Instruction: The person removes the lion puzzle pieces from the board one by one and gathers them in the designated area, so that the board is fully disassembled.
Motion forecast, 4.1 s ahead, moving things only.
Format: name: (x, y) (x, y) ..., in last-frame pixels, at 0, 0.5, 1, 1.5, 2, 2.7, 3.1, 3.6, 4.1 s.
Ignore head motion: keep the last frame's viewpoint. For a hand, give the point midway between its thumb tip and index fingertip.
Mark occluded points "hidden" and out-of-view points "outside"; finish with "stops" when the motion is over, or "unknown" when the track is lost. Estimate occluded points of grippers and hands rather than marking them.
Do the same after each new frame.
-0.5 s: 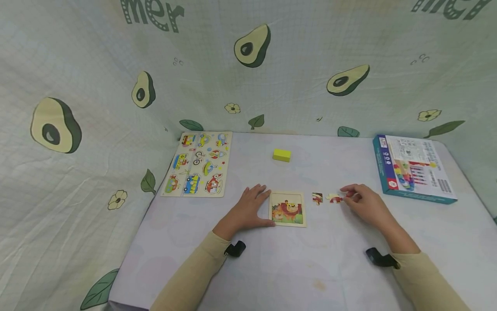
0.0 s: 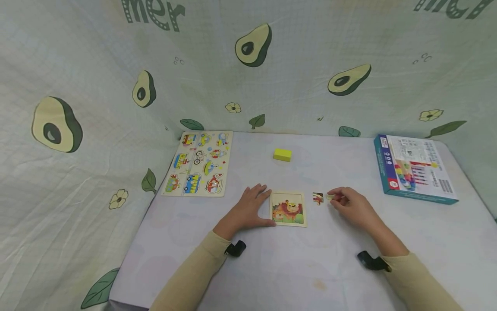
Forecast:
right hand: (334, 200) (320, 202) (307, 205) (299, 208) stops

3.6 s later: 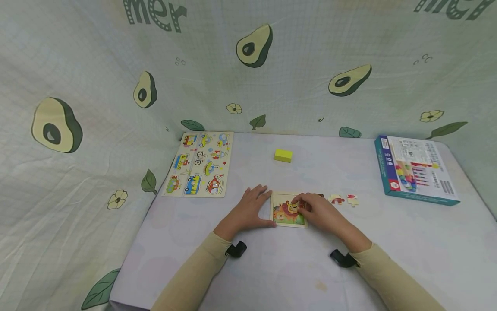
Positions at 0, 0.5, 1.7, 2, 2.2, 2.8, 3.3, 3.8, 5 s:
puzzle piece with mane edge and tree trunk: (297, 208) (298, 208) (318, 210) (317, 211) (318, 211) (317, 212) (317, 212) (316, 213) hidden
right hand: (298, 210) (299, 209) (321, 211) (322, 211) (321, 211) (321, 212) (322, 212) (317, 209) (292, 208)

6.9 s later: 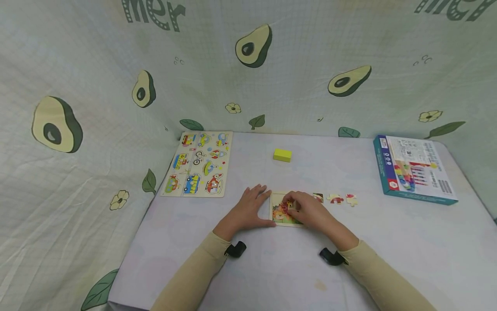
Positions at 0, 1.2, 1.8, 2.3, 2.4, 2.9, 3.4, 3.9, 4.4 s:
lion face puzzle piece: (288, 207) (290, 203) (304, 201) (316, 204) (319, 204) (333, 209) (337, 212) stops
right hand: (287, 209) (291, 205) (305, 202) (318, 203) (321, 204) (334, 209) stops

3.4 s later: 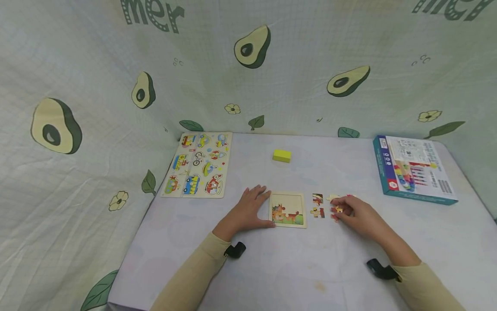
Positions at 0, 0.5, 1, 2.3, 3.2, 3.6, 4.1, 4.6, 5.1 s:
right hand: (337, 212) (338, 212) (337, 210) (308, 206) (285, 207) (281, 209) stops

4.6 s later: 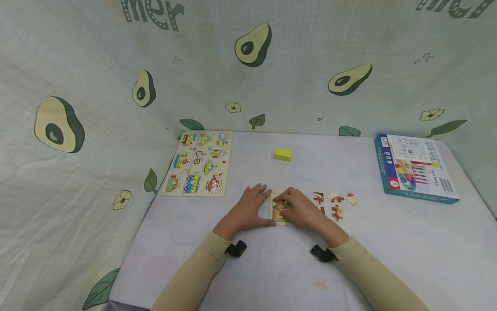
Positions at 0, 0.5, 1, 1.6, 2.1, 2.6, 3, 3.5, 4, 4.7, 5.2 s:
puzzle piece with green foliage: (278, 206) (277, 207) (277, 206) (278, 207) (277, 206) (277, 205) (277, 205) (279, 203) (287, 203) (307, 202) (325, 204)
right hand: (279, 209) (279, 209) (278, 207) (279, 208) (280, 211) (278, 209) (278, 207) (279, 205) (288, 204) (309, 203) (327, 205)

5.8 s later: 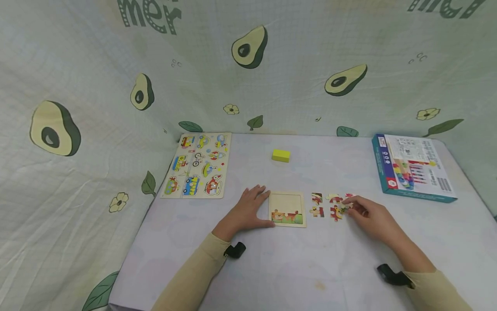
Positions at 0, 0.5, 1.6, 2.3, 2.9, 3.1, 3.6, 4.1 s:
right hand: (350, 209) (356, 213) (357, 215) (357, 216) (354, 214) (350, 212) (337, 210) (322, 210)

